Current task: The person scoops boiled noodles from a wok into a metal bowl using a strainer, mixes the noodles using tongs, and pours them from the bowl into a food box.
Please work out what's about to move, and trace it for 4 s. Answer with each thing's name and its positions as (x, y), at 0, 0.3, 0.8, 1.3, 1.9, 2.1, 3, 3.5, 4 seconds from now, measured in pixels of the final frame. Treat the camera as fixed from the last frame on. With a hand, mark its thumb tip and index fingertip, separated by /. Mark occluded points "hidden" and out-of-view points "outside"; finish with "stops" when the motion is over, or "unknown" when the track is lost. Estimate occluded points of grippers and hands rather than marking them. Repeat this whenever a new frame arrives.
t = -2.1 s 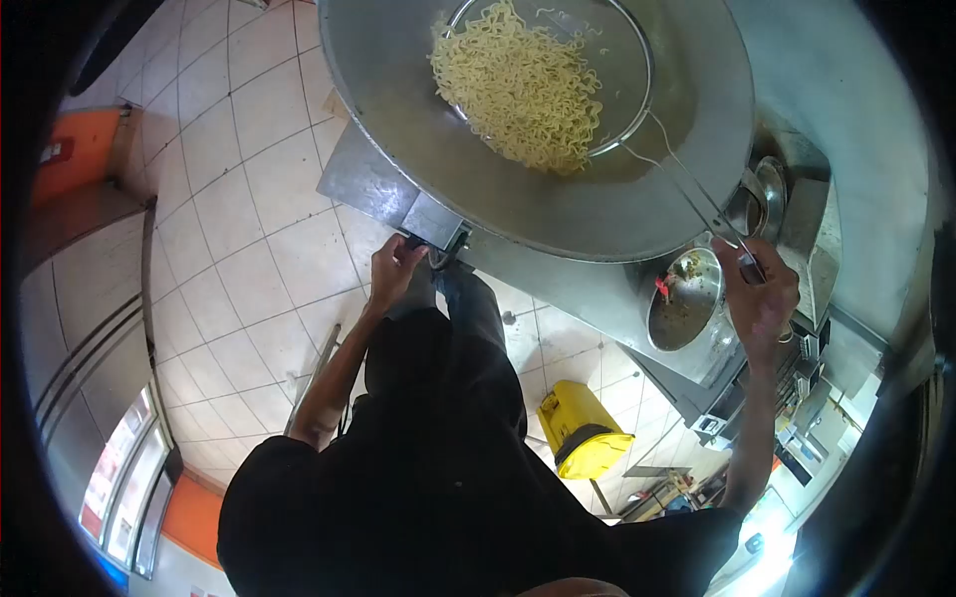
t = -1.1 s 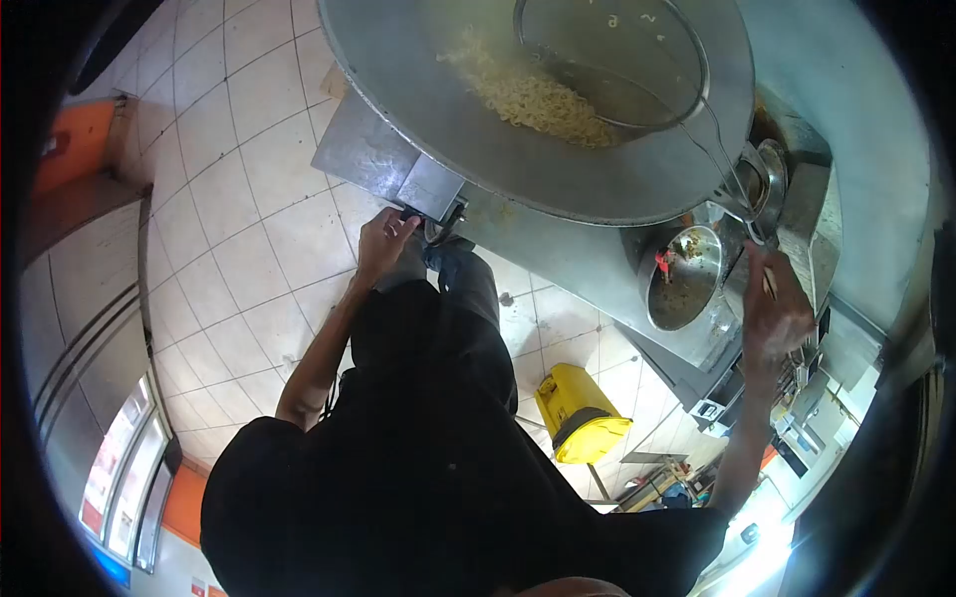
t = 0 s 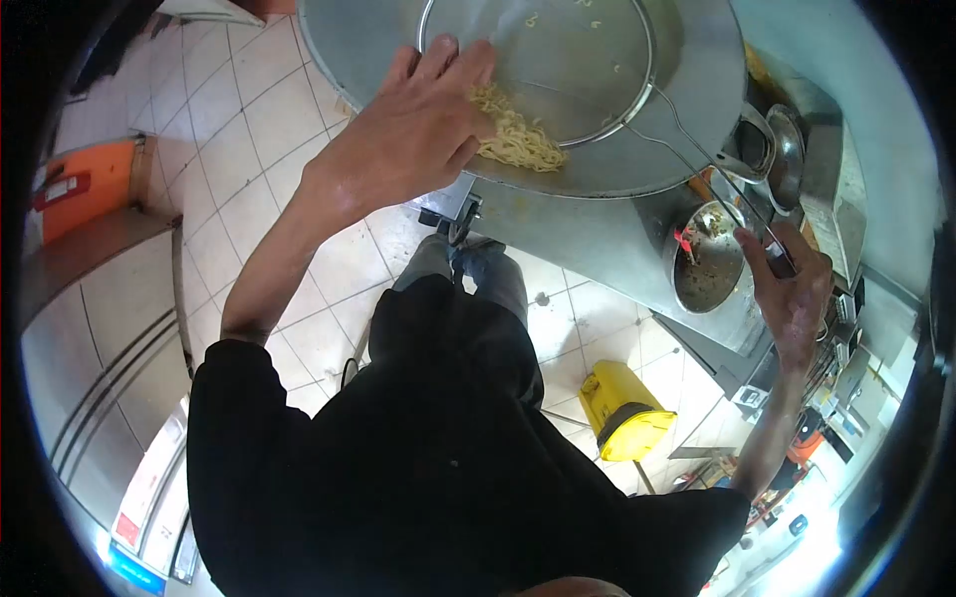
long-handled wire mesh strainer: (560, 67) (566, 65) (566, 63) (577, 63) (661, 28) (570, 46) (478, 21) outside outside
boiled yellow noodles: (511, 131) (511, 131) (511, 131) (511, 131) (511, 131) (511, 131) (425, 22) outside (446, 27)
left hand: (460, 130)/(483, 124) (465, 148)/(476, 145) (511, 133)/(496, 131) (528, 131)/(519, 129) (210, 219)/(214, 226) (305, 272)/(308, 272) (364, 293)/(375, 290) (362, 292)/(372, 288) (371, 291)/(375, 288)
right hand: (748, 236)/(768, 246) (749, 238)/(767, 246) (750, 238)/(770, 248) (747, 239)/(771, 251) (813, 248)/(826, 271) (767, 223)/(785, 236) (648, 135)/(685, 155) (735, 124)/(764, 152) (738, 140)/(761, 157)

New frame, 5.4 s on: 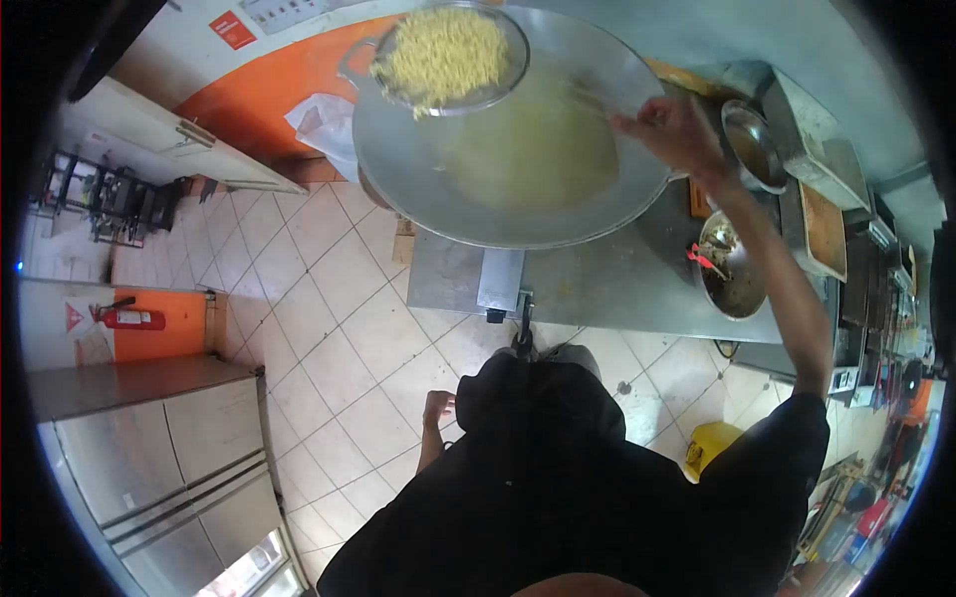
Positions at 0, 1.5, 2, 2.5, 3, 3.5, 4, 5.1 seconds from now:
long-handled wire mesh strainer: (466, 63) (577, 54) (576, 50) outside (575, 97) (587, 93) (804, 218) (601, 90)
boiled yellow noodles: (444, 57) (589, 58) (588, 52) outside (595, 104) (604, 97) (804, 210) (784, 290)
left hand: (451, 395)/(456, 397) (441, 394)/(445, 397) (443, 393)/(447, 396) (446, 389)/(451, 392) (450, 382)/(453, 385) (459, 389)/(463, 392) (506, 396)/(511, 400) (552, 401)/(558, 406)
right hand: (616, 125)/(650, 136) (737, 140)/(761, 154) (719, 144)/(745, 139) (762, 107)/(772, 118) (710, 184)/(732, 170) (731, 198)/(745, 196) (828, 347)/(828, 356) (703, 265)/(700, 246)

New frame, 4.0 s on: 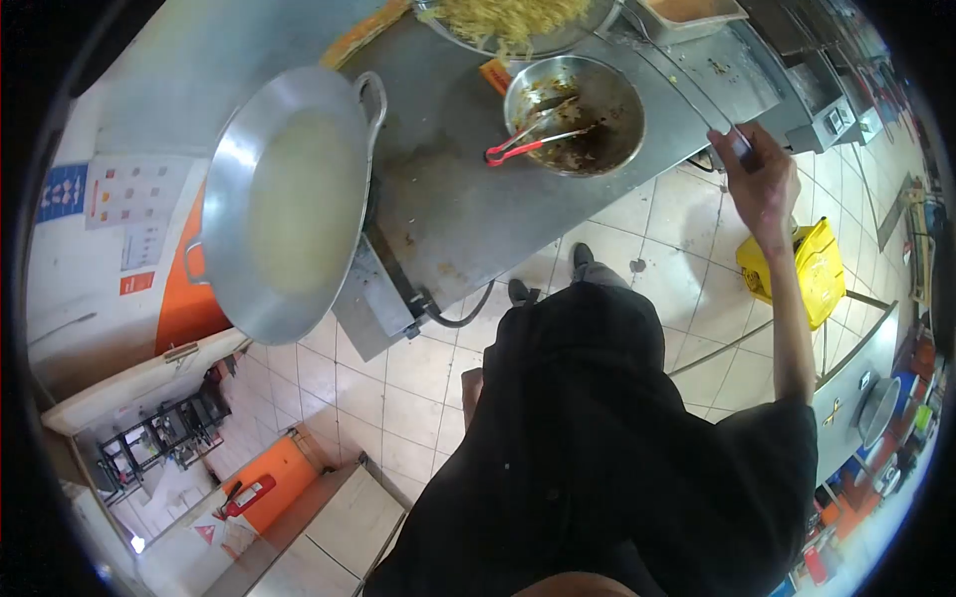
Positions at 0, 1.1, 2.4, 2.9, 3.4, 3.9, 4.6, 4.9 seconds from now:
long-handled wire mesh strainer: (538, 18) (249, 190) (331, 193) stops
boiled yellow noodles: (508, 18) (594, 114) (587, 110) (576, 119) (590, 113) (586, 122) (579, 148) (579, 143)
metal mixing bowl: (574, 115) (574, 115) (577, 113) (577, 115) (584, 126) (583, 120) (575, 129) (578, 138)
red-handled metal tongs: (529, 139) (529, 139) (617, 125) (620, 149) (655, 134) (607, 148) (615, 175) (631, 190)
left hand: (478, 377)/(485, 377) (510, 361)/(520, 361) (517, 126)/(518, 130) (514, 127)/(517, 130) (521, 136)/(519, 131) (524, 138)/(522, 129) (513, 155)/(507, 141) (516, 169)/(505, 154)
right hand: (711, 136)/(729, 145) (403, 230)/(385, 218) (636, 142)/(635, 140) (637, 152)/(635, 148) (683, 140)/(684, 131) (629, 165)/(629, 166) (645, 180)/(641, 171) (650, 191)/(657, 190)

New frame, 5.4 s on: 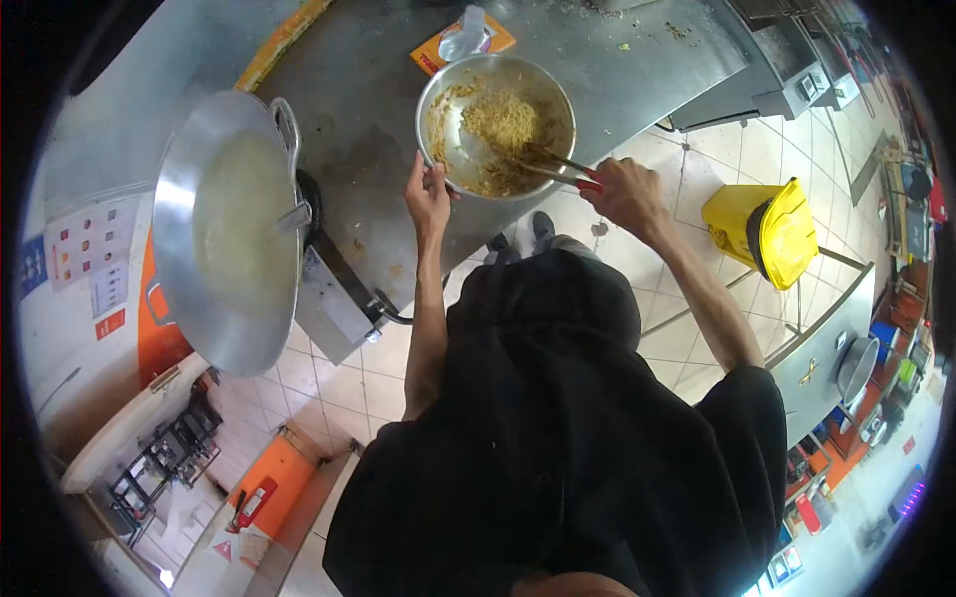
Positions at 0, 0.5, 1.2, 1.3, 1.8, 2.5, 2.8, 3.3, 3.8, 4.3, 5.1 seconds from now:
boiled yellow noodles: (502, 122) (465, 137) (494, 154) (505, 175) (546, 153) (474, 155) (478, 143) (478, 127) (479, 134) (503, 173) (508, 156)
metal mixing bowl: (496, 127) (486, 134) (502, 141) (517, 145) (527, 157) (491, 142) (491, 142) (491, 142) (491, 142) (492, 141) (531, 148)
red-handled metal tongs: (562, 169) (510, 148) (551, 169) (587, 155) (629, 162) (532, 146) (541, 139) (522, 144) (554, 154) (572, 151) (736, 236)
left hand: (439, 164)/(422, 150) (435, 172)/(421, 157) (434, 177)/(422, 166) (444, 178)/(434, 166) (450, 176)/(440, 164) (380, 347)/(383, 341) (378, 333)/(382, 332) (385, 320)/(383, 339) (407, 153)/(407, 152) (428, 137)/(424, 125) (434, 153)/(430, 149)
right hand: (591, 183)/(605, 179) (547, 169)/(546, 178) (571, 191)/(574, 193) (587, 177)/(591, 183) (622, 165)/(627, 149) (560, 160)/(570, 158) (584, 158)/(590, 133) (561, 169)/(560, 161) (600, 164)/(610, 145) (626, 175)/(625, 145) (635, 238)/(644, 211)

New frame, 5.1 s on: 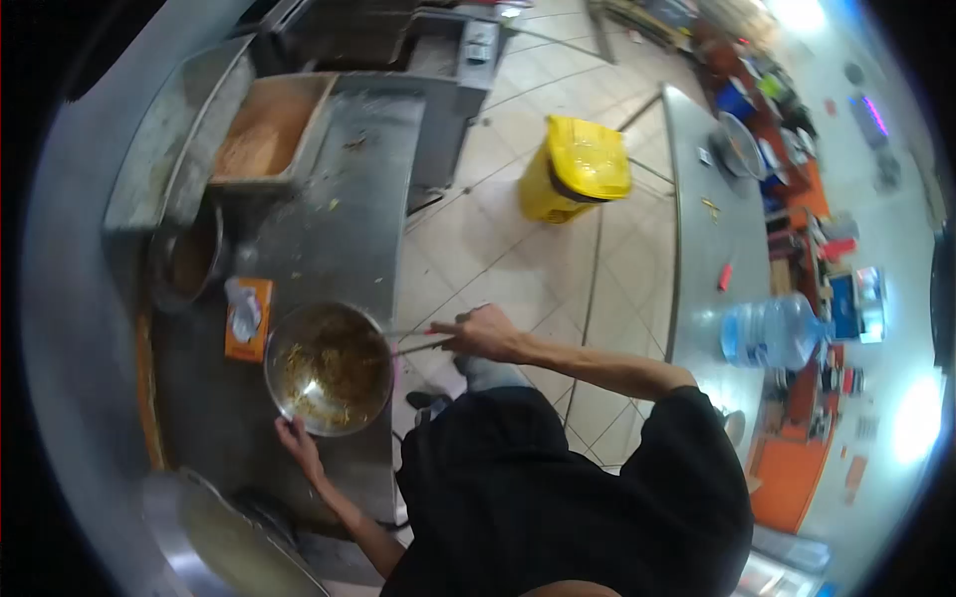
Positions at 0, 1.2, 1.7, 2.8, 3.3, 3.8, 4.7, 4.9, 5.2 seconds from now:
boiled yellow noodles: (338, 370) (562, 91) (593, 64) outside outside outside outside outside outside
metal mixing bowl: (329, 369) (576, 40) (607, 20) outside outside outside outside outside outside
red-handled metal tongs: (421, 340) outside outside hidden hidden hidden hidden hidden hidden
left hand: (295, 416)/(292, 414) (528, 80)/(524, 80) (563, 45)/(559, 46) outside outside outside outside outside outside
right hand: (444, 348)/(432, 324) (627, 72)/(611, 81) (642, 52)/(635, 68) (608, 52)/(606, 54) outside outside outside outside outside

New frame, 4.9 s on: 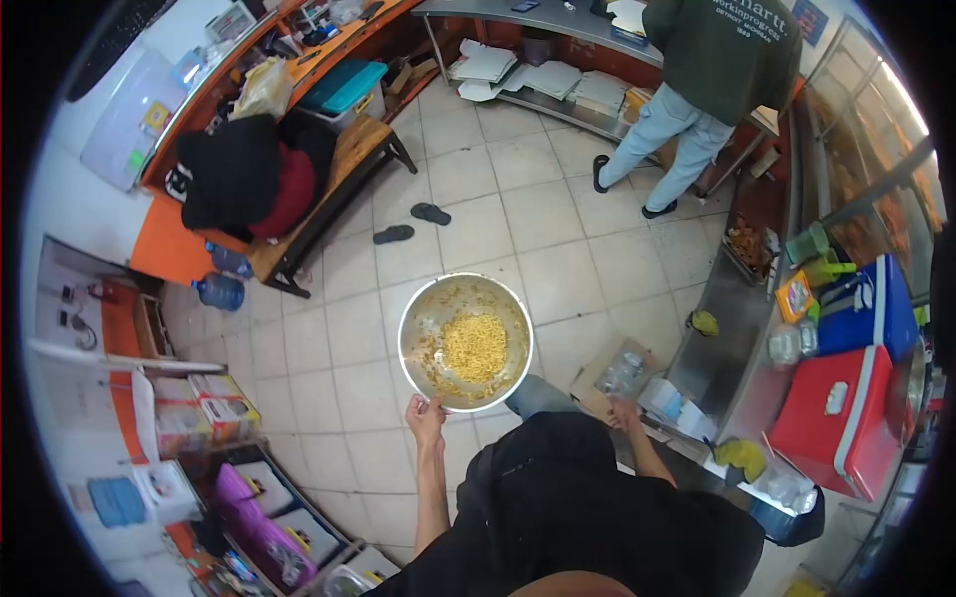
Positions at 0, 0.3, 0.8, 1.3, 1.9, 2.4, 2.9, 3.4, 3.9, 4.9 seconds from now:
boiled yellow noodles: (474, 346) (447, 226) (470, 61) (542, 20) (617, 16) (641, 18) (639, 14) (627, 6) (627, 6) hidden
metal mixing bowl: (465, 342) (438, 214) (465, 46) (540, 6) (618, 5) (643, 8) (646, 6) outside outside outside
left hand: (439, 396)/(430, 401) (410, 256)/(401, 259) (440, 69)/(436, 69) (512, 15)/(512, 17) (595, 12)/(596, 15) (618, 25)/(620, 26) (620, 28)/(622, 27) (617, 20)/(620, 18) (620, 5)/(625, 10) outside
right hand: (613, 390)/(610, 400) (527, 216)/(525, 232) (479, 57)/(480, 63) (541, 12)/(541, 15) (608, 1)/(605, 1) outside outside outside outside outside/(610, 1)

